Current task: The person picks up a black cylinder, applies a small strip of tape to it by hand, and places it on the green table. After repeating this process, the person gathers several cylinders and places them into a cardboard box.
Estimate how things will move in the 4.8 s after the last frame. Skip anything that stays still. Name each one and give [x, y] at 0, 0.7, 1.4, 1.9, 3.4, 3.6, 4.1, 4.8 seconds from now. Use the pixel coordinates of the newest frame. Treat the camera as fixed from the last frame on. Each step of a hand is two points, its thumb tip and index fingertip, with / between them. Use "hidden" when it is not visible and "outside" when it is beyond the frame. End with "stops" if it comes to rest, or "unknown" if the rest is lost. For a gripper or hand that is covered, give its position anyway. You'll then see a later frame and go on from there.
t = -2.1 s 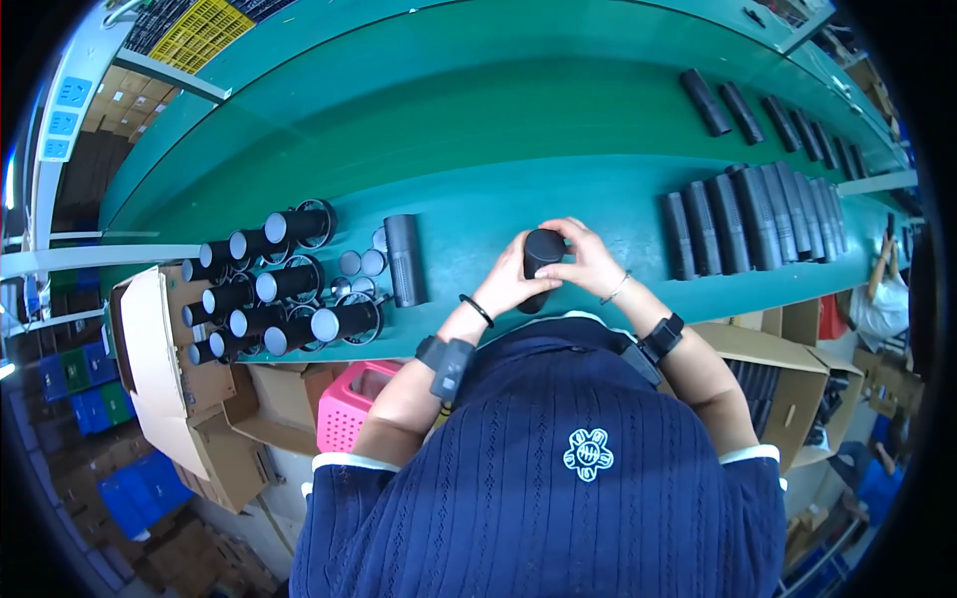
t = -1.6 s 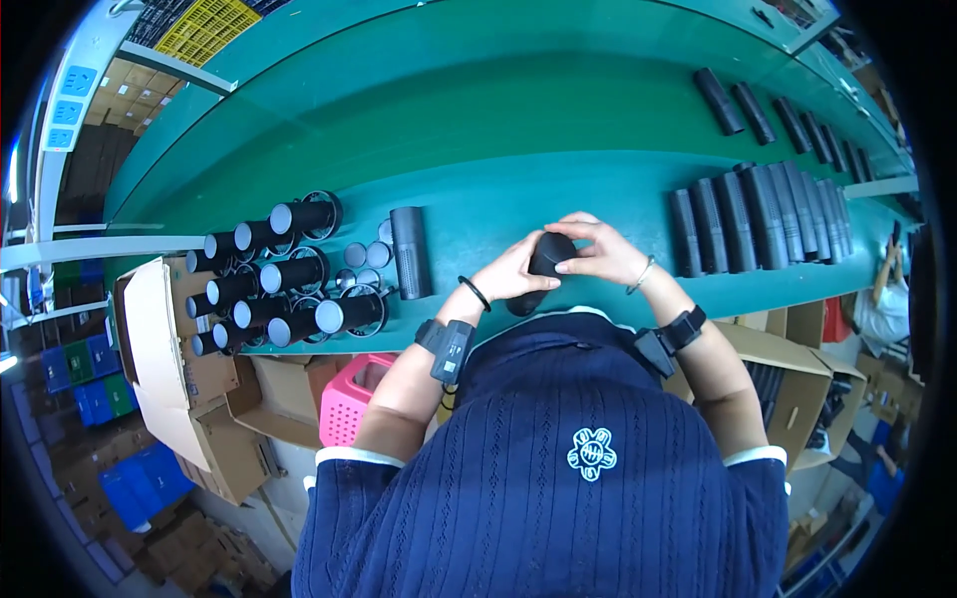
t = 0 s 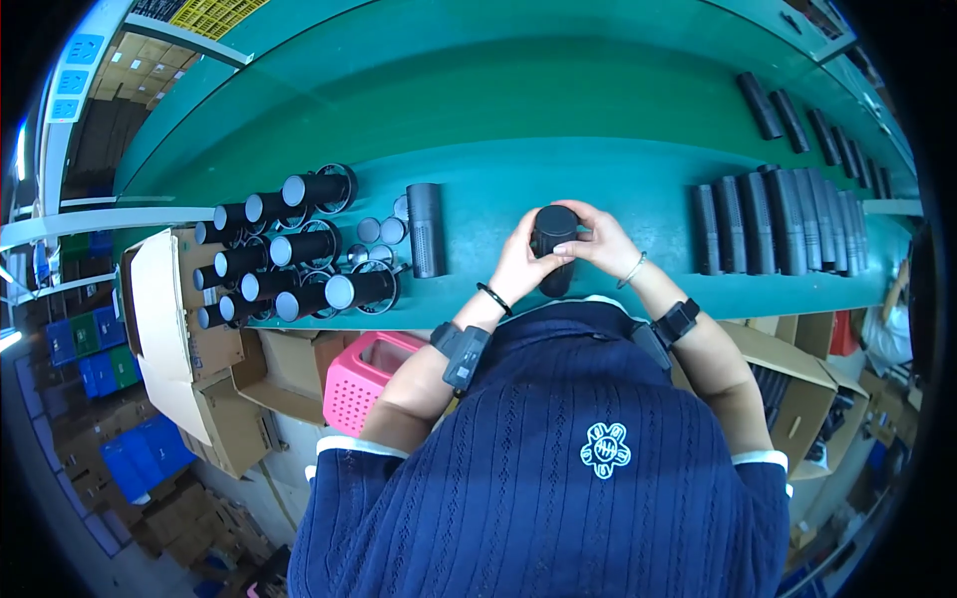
black cylinder: [556, 247] [564, 252] [558, 245] [551, 249] [551, 256] [553, 250] [552, 228] [505, 223]
left hand: [572, 257]/[554, 212] [577, 270]/[561, 223] [567, 258]/[551, 218] [564, 268]/[546, 226] [563, 271]/[544, 229] [564, 268]/[547, 228] [569, 245]/[547, 208] [528, 244]/[499, 209]
right hand: [559, 252]/[553, 207] [564, 268]/[562, 215] [555, 260]/[558, 209] [551, 269]/[550, 218] [549, 278]/[548, 226] [555, 272]/[551, 224] [562, 255]/[553, 178] unknown

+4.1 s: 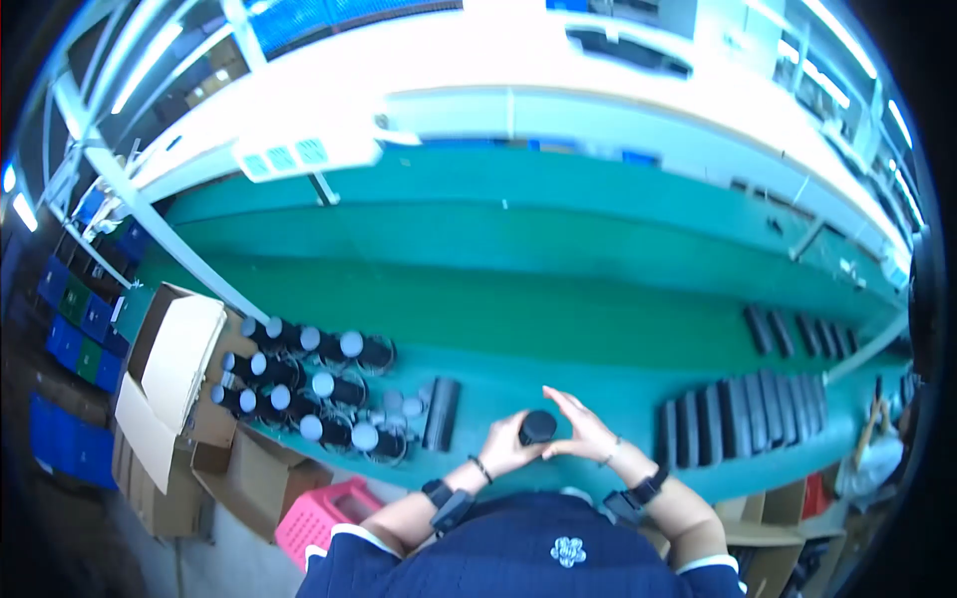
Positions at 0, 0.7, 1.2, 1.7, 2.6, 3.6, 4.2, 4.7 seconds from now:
black cylinder: [537, 429] [502, 420] [496, 428] [518, 431] [515, 433] [522, 432] [522, 446] [515, 438]
pale yellow tape strip: hidden hidden [484, 176] [586, 432] [574, 432] stops
left hand: [548, 443]/[535, 414] [517, 438]/[499, 409] [512, 444]/[496, 419] [523, 445]/[515, 413] [523, 451]/[512, 416] [526, 446]/[518, 412] [529, 459]/[520, 425] [525, 455]/[507, 420]
right hand: [542, 448]/[545, 393] [420, 36]/[428, 23] [489, 171]/[454, 136] [585, 441]/[589, 439] [526, 447]/[528, 415] [518, 445]/[528, 411] [523, 457]/[524, 417] [519, 453]/[519, 415]

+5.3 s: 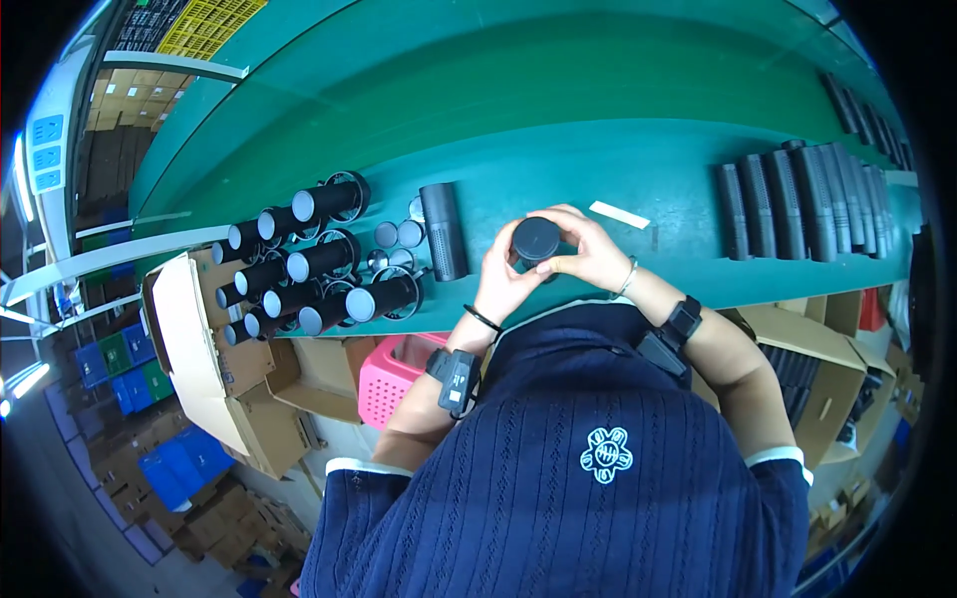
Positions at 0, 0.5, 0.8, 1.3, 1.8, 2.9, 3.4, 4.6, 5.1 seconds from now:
black cylinder: [535, 245] [533, 239] [544, 236] [557, 221] [516, 290] [581, 211] [595, 227] [707, 54] [768, 73]
black cylinder: [444, 232] [444, 232] [444, 232] [444, 232] [444, 232] [491, 225] [489, 217] stops
round grey cap: [419, 209] [419, 209] [419, 209] [419, 209] [419, 209] [578, 209] [597, 222] hidden hidden
left hand: [554, 264]/[530, 219] [549, 261]/[529, 209] [560, 257]/[526, 203] [563, 238]/[542, 204] [538, 307]/[517, 262] [519, 195]/[464, 171] [603, 250]/[588, 194] [502, 212]/[505, 210] [526, 192]/[528, 190]
right hand: [544, 268]/[532, 215] [533, 249]/[532, 210] [546, 259]/[533, 201] [551, 238]/[546, 187] [485, 226]/[466, 208] [586, 234]/[584, 179] [587, 236]/[578, 179] [701, 86]/[716, 59] [761, 117]/[775, 95]

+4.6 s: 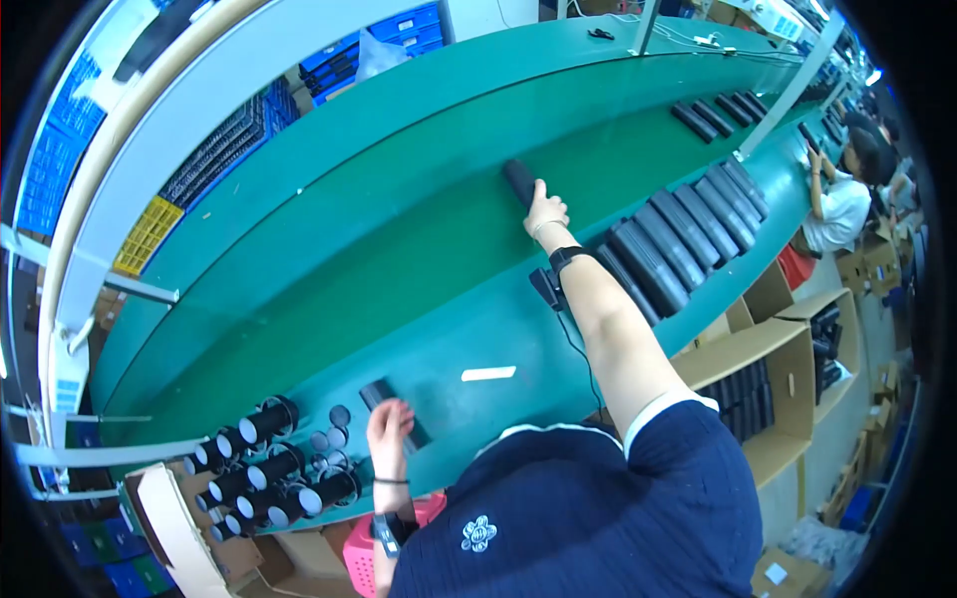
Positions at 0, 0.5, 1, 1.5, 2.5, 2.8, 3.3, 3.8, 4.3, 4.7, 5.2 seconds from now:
black cylinder: [523, 185] [559, 186] [559, 186] [559, 186] [575, 164] [580, 171] [566, 167] [567, 168] [585, 167] stops
black cylinder: hidden [652, 273] [647, 266] [760, 132] [683, 127] stops
black cylinder: hidden hidden hidden hidden [726, 202] [734, 203] [643, 111] [646, 142] stops
black cylinder: hidden hidden hidden hidden hidden hidden hidden hidden [746, 190] [567, 242] [417, 249]
black cylinder: hidden hidden hidden hidden hidden hidden hidden hidden hidden [714, 209] [695, 221]
left hand: [392, 407]/[396, 403] [404, 386]/[407, 383] [521, 346]/[529, 345] [523, 299]/[523, 296] [545, 213]/[528, 202] [550, 210]/[537, 198] [554, 212]/[543, 197] [558, 214]/[547, 198] [565, 206]/[546, 183] [561, 250]/[557, 237] [437, 247]/[398, 246]
right hand: [529, 218]/[535, 184] [570, 227]/[574, 200] [655, 305]/[673, 259] [773, 154]/[753, 111] [701, 138]/[695, 131] [730, 213]/[716, 176] [645, 124]/[622, 100] [645, 141]/[628, 119] [737, 222]/[731, 180] [647, 222]/[640, 197] [709, 237]/[707, 206]

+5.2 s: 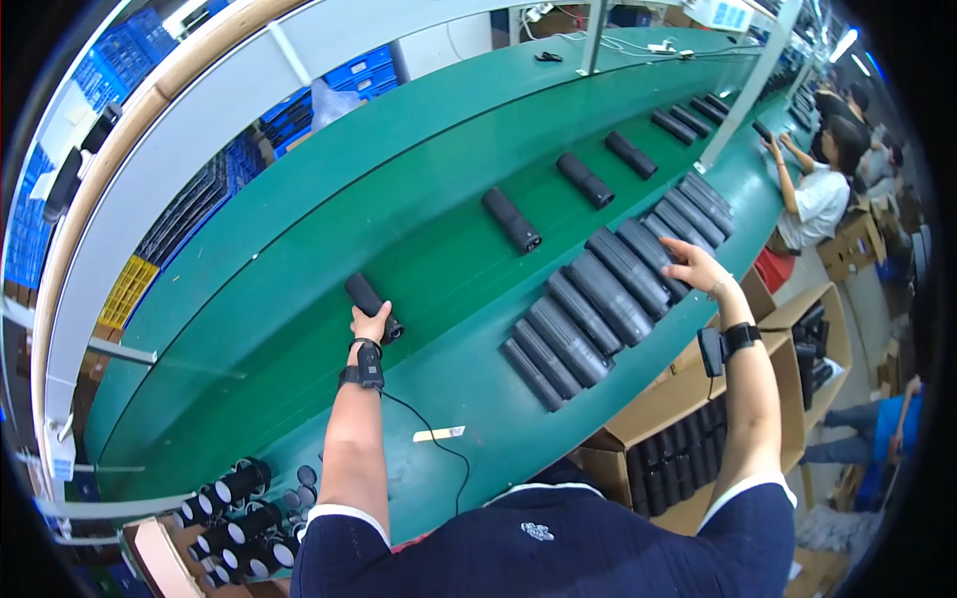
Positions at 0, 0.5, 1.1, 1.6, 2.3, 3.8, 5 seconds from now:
black cylinder: [374, 306] [456, 267] stops
black cylinder: [653, 259] [456, 381] [273, 377] [295, 373] stops
black cylinder: hidden [630, 280] [631, 265] [372, 390] [238, 387] [250, 382] [250, 382]
black cylinder: hidden hidden hidden hidden [601, 311] [422, 287] [422, 287]
black cylinder: hidden hidden hidden hidden hidden [418, 330] [343, 337]
left hand: [393, 303]/[357, 302] [468, 377]/[468, 352] [295, 374]/[262, 373] [406, 391]/[397, 370] [257, 385]/[227, 383] [440, 327]/[424, 316] [220, 401]/[212, 403]
right hand: [669, 275]/[667, 240] [530, 371]/[521, 332] [652, 279]/[652, 242] [419, 405]/[412, 367] [617, 331]/[619, 291] [497, 403]/[497, 362] [483, 444]/[470, 418]

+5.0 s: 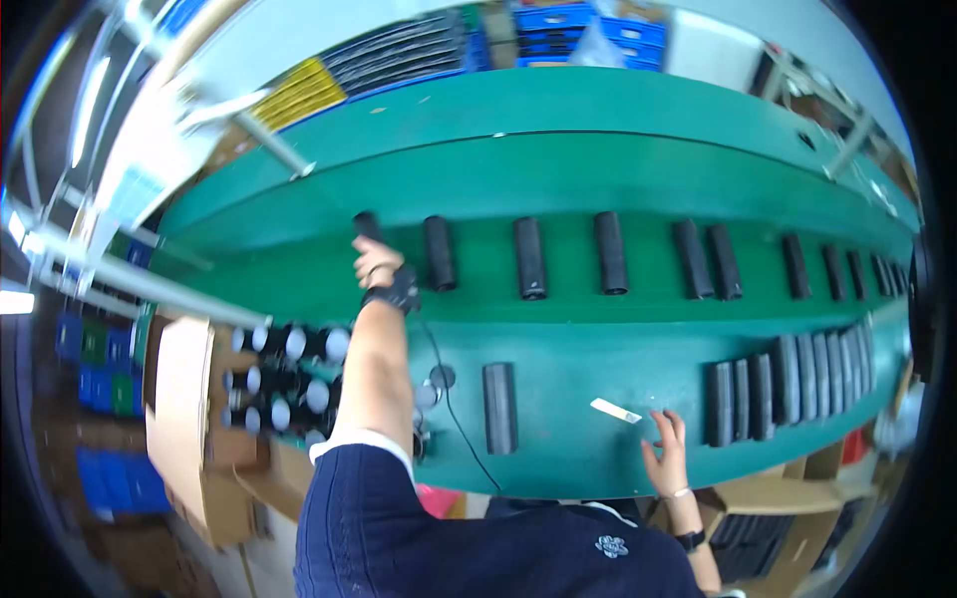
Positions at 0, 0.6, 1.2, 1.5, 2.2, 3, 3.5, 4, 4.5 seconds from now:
black cylinder: [499, 407] [499, 407] [520, 416] [543, 433] [543, 432] [531, 432] stops
black cylinder: [438, 253] [447, 253] [457, 307] stops
black cylinder: [374, 244] [423, 276] stops
left hand: [363, 253]/[350, 250] [460, 250]/[435, 228] [537, 434]/[527, 389] [553, 453]/[540, 404] [556, 445]/[540, 409] [541, 443]/[529, 405] [545, 451]/[527, 415] [539, 461]/[526, 414] [533, 446]/[531, 404]
right hand: [647, 443]/[653, 413] [637, 455]/[635, 445] [603, 436]/[597, 426] [554, 456]/[550, 408] [544, 451]/[542, 405] [535, 443]/[533, 402] [532, 457]/[529, 411] [535, 454]/[531, 408] [537, 448]/[530, 402]

